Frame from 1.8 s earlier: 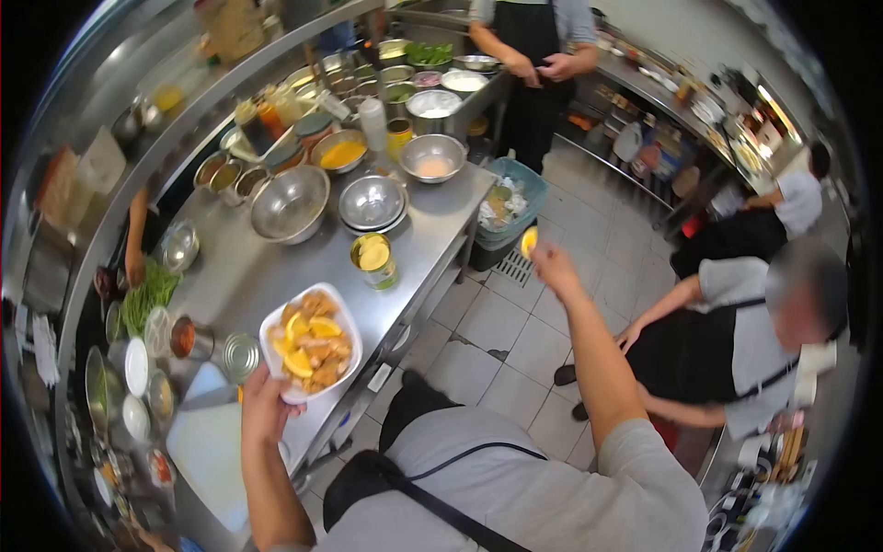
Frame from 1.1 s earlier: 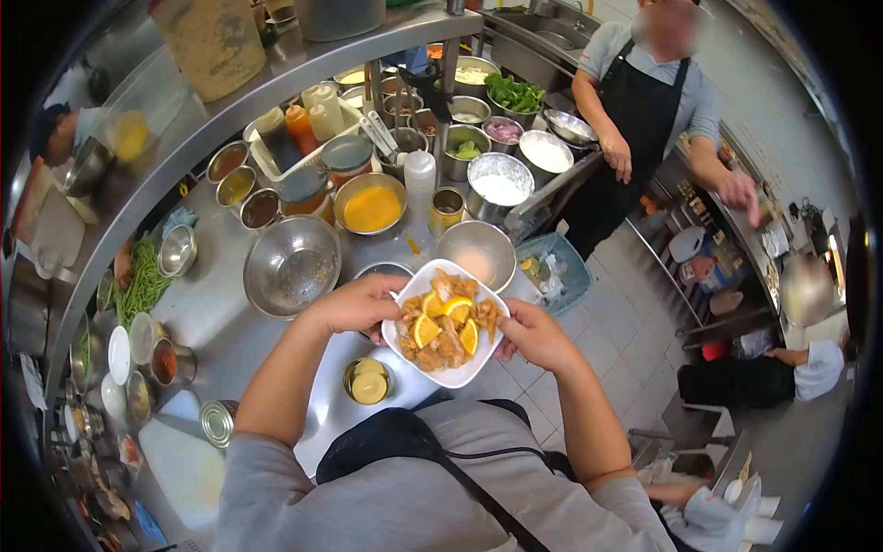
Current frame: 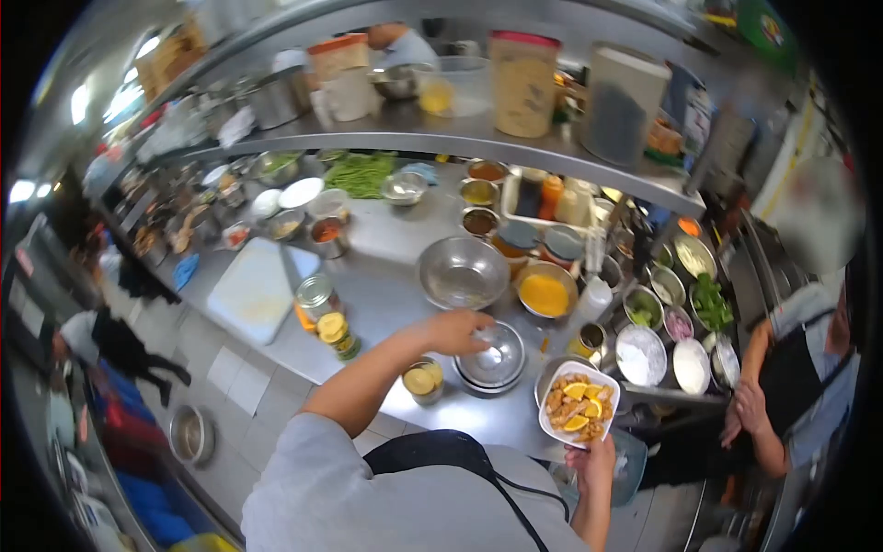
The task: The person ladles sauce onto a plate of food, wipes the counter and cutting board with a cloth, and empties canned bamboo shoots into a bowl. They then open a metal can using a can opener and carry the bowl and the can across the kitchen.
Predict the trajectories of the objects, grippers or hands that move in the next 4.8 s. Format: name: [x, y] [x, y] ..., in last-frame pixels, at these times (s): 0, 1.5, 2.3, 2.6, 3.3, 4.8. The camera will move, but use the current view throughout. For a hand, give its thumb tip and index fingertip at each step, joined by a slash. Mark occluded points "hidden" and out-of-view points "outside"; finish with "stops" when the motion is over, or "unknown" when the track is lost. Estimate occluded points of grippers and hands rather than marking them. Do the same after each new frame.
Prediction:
white square plate of fried food: [578, 404] [593, 420] [594, 412] [593, 418] [590, 423] [579, 432]
grey round container lid: [563, 243] [554, 212] [515, 221] [510, 208] stops
small metal ladle: hidden hidden hidden hidden [556, 219] [534, 231]
left hand: [487, 346]/[492, 321] [560, 234]/[555, 211] [532, 219]/[529, 211] [540, 226]/[540, 224] [563, 216]/[557, 220] [520, 206]/[524, 211]
right hand: [592, 436]/[590, 425] [580, 450]/[587, 442] [579, 441]/[587, 433] [579, 445]/[588, 438] [574, 451]/[583, 444] [564, 460]/[572, 452]

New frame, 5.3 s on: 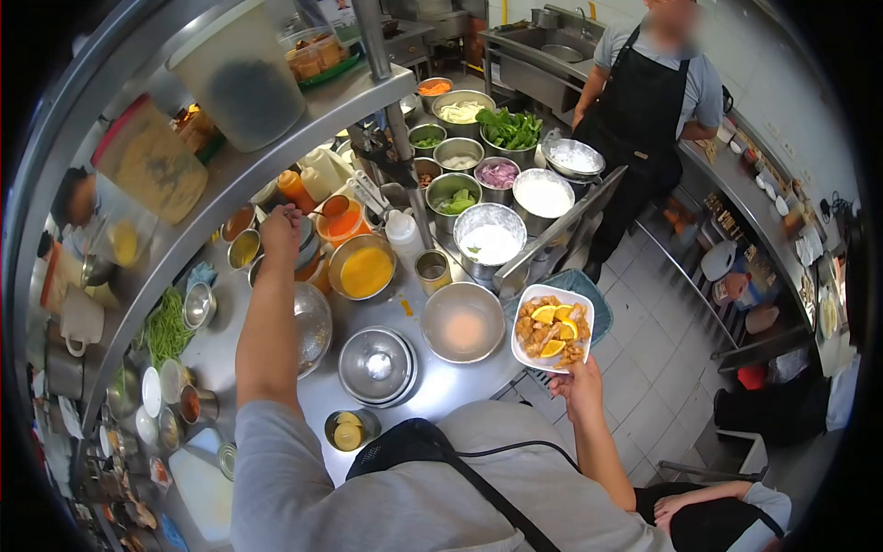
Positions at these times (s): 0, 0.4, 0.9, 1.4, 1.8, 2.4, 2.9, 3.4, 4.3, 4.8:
white square plate of fried food: [553, 328] [547, 327] [543, 324] [539, 327] [544, 322] [523, 314] [515, 309] [548, 320] [546, 331] [549, 332]
small metal ladle: [322, 210] [369, 218] [515, 310] [546, 289] [531, 303] [522, 303] [404, 246] [343, 221] [331, 240] [328, 226]
left hand: [283, 203]/[292, 203] [312, 197]/[327, 201] [471, 275]/[485, 287] [509, 268]/[524, 277] [493, 298]/[505, 298] [480, 332]/[489, 317] [335, 243]/[349, 242] [330, 218]/[333, 221] [298, 230]/[304, 230] [284, 218]/[295, 219]
right hand: [571, 359]/[566, 350] [568, 354]/[561, 345] [565, 354]/[558, 344] [565, 355]/[558, 341] [566, 353]/[559, 339] [548, 343]/[542, 330] [540, 343]/[533, 327] [564, 356]/[560, 340] [566, 366]/[561, 350] [570, 365]/[565, 352]

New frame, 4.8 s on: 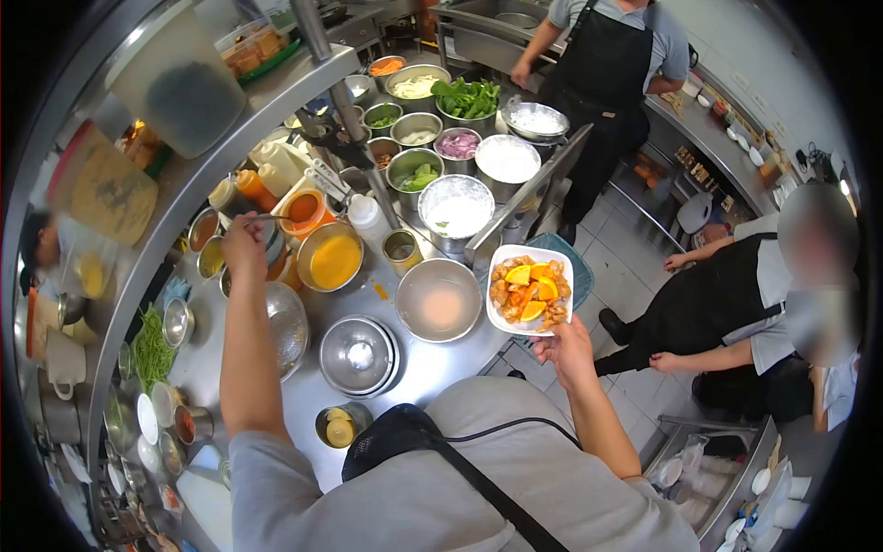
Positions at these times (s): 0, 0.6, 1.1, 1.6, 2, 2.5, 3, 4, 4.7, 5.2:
white square plate of fried food: [530, 291] [522, 291] [526, 289] [520, 290] [523, 290] [576, 321] [649, 337] hidden hidden hidden
small metal ladle: [288, 213] [474, 270] [549, 280] [498, 279] [336, 218] [310, 212] hidden hidden hidden hidden
left hand: [243, 212]/[255, 211] [414, 238]/[432, 248] [513, 333]/[526, 316] [448, 278]/[463, 271] [288, 242]/[301, 236] [313, 223]/[310, 218] [262, 423]/[250, 406] outside outside outside
right hand: [556, 324]/[549, 310] [551, 321]/[541, 308] [554, 321]/[544, 310] [547, 319]/[539, 307] [551, 325]/[542, 309] [596, 362]/[592, 348] [654, 368]/[644, 361] [449, 511]/[429, 492] [358, 526]/[347, 514] [339, 511]/[345, 500]

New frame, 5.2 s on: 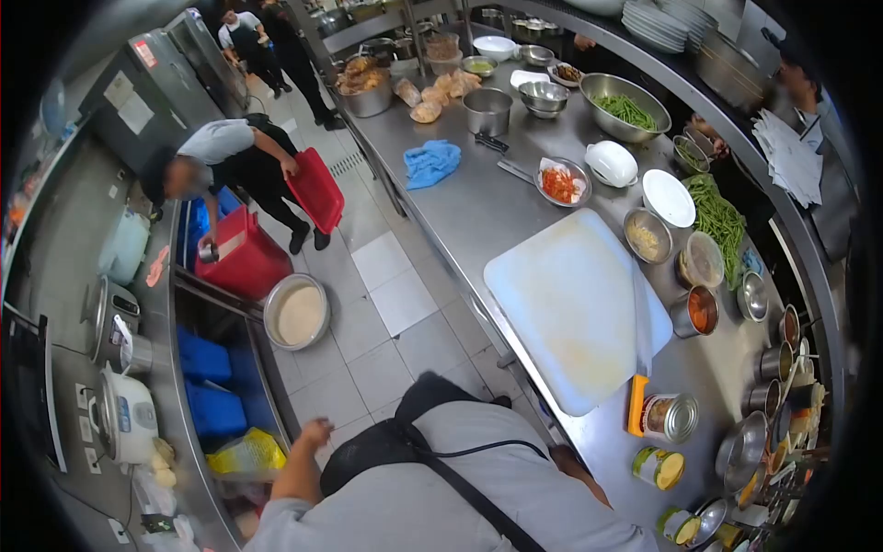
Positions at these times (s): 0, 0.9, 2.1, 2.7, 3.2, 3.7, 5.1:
blue cloth: [432, 163] [488, 173] [591, 239] [524, 288] [492, 237] stops
black-handled cleaver: [504, 155] [504, 155] [504, 155] [504, 155] [504, 155] [507, 152] [467, 200]
left hand: [331, 433]/[331, 421] [491, 187]/[490, 170] [588, 268]/[601, 257] [503, 300]/[522, 291] [488, 230]/[494, 226] [491, 157]/[505, 140] [439, 238]/[438, 235]
right hand: [541, 444]/[547, 443] [485, 453]/[482, 457] [514, 527]/[515, 526] [518, 503]/[520, 502] [485, 486]/[489, 487] [485, 466]/[486, 469] [425, 527]/[426, 529]

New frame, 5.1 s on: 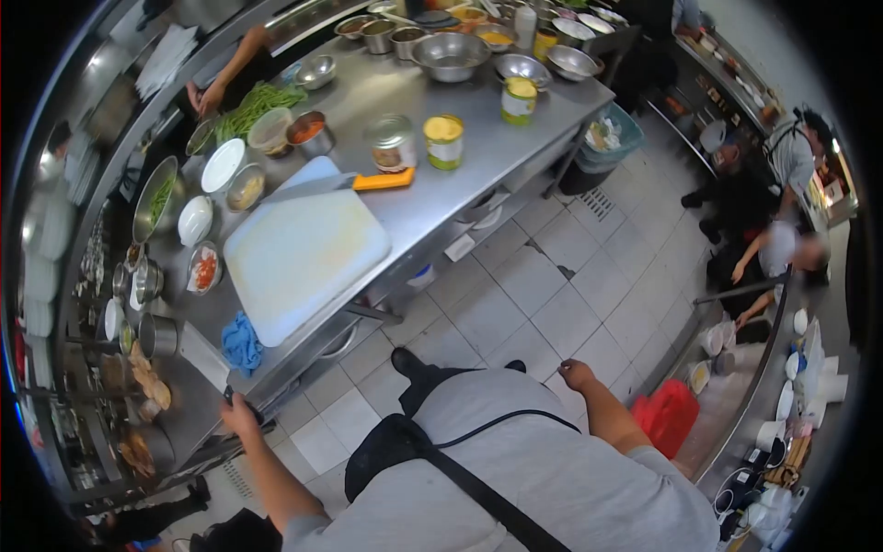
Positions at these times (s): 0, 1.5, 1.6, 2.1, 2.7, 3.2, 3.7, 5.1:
left hand: [239, 389]/[238, 390] [461, 207]/[459, 213] [472, 213]/[471, 219] [473, 157]/[464, 163] unknown
right hand: [557, 367]/[562, 364] [607, 268]/[609, 268] [590, 244]/[592, 239] [547, 134]/[548, 111] [640, 237]/[640, 242] [648, 239]/[650, 246] [637, 246]/[637, 258] [710, 213]/[708, 223]

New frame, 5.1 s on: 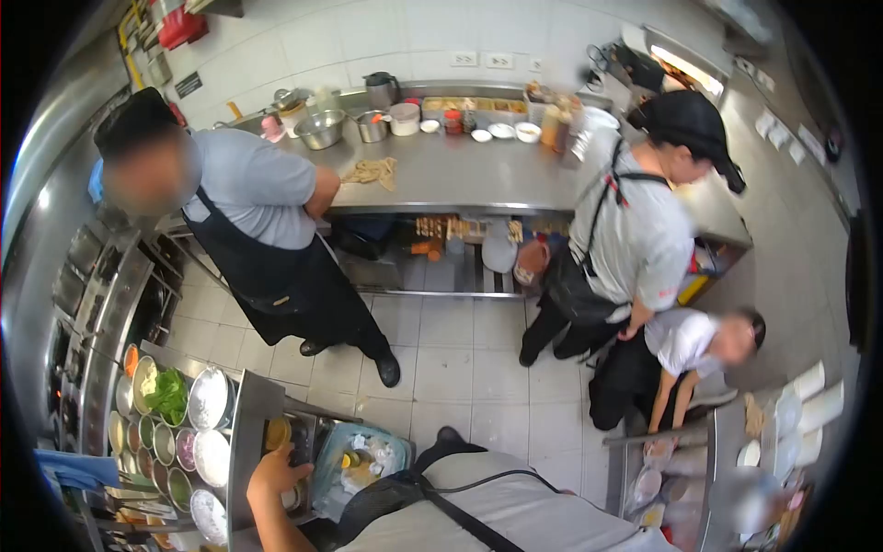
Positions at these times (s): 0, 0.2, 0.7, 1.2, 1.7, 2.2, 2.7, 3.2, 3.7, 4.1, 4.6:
perforated steel bowl: [320, 128] [320, 128] [320, 128] [317, 123] [294, 163] [289, 377] outside outside outside outside outside
left hand: [309, 468]/[287, 445] [306, 405]/[290, 383] [304, 373]/[283, 380] [351, 348]/[340, 386] [391, 371]/[386, 406] [512, 488]/[512, 515] outside outside outside unknown
right hand: [546, 494]/[551, 496] [533, 390]/[538, 388] [350, 198]/[350, 200] [321, 139]/[319, 131] [310, 172]/[307, 169] [330, 340]/[328, 352] [368, 518]/[371, 524] outside outside outside outside

